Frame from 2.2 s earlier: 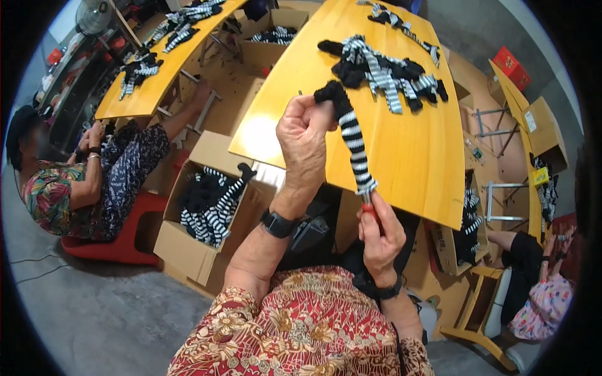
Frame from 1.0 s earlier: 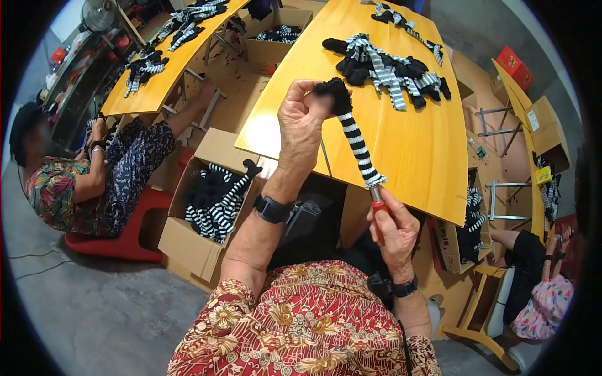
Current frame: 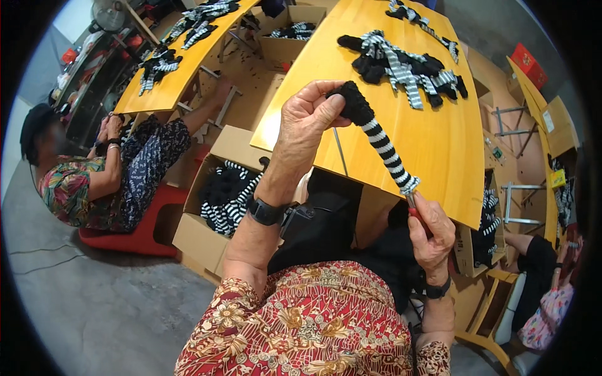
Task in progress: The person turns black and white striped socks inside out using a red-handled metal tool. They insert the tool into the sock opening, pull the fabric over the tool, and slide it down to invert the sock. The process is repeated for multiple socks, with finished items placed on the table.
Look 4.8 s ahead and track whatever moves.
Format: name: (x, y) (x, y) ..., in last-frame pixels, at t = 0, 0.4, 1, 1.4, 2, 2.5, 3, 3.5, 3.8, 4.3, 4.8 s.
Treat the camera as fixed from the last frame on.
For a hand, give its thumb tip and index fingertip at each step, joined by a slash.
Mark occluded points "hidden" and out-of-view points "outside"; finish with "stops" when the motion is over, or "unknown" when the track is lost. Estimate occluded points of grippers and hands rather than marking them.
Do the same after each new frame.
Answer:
black and white striped sock: (375, 133) (386, 138) (382, 139) (378, 134) (375, 136) (369, 139) (385, 148) (369, 164) (379, 152) (381, 146) (377, 133)
red-handled metal tool: (413, 209) (424, 202) (405, 201) (405, 203) (389, 208) (390, 215) (409, 219) (398, 232) (399, 226) (391, 216) (393, 219)
left hand: (337, 99)/(343, 88) (346, 103)/(356, 96) (350, 104)/(361, 99) (343, 94)/(360, 87) (354, 105)/(339, 74) (336, 96)/(345, 84) (348, 124)/(355, 84) (353, 125)/(351, 115) (356, 115)/(355, 102) (361, 122)/(359, 114) (336, 105)/(342, 97)
right hand: (414, 217)/(417, 194) (424, 213)/(427, 192) (403, 208)/(408, 190) (405, 210)/(410, 189) (394, 216)/(394, 191) (390, 224)/(393, 201) (414, 226)/(407, 197) (400, 245)/(397, 214) (400, 237)/(398, 208) (390, 222)/(392, 197) (393, 227)/(398, 200)

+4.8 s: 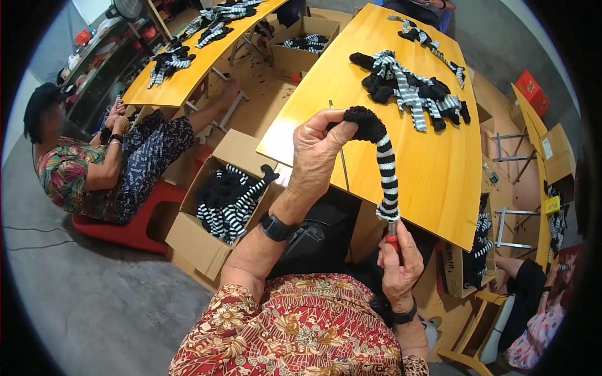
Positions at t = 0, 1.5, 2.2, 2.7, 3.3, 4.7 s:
black and white striped sock: (385, 152) (380, 159) (384, 158) (373, 169) stops
left hand: (349, 122)/(355, 114) (352, 124)/(362, 111) (360, 128)/(366, 119) (350, 130)/(360, 121) (356, 127)/(363, 110) (359, 145)/(364, 140)

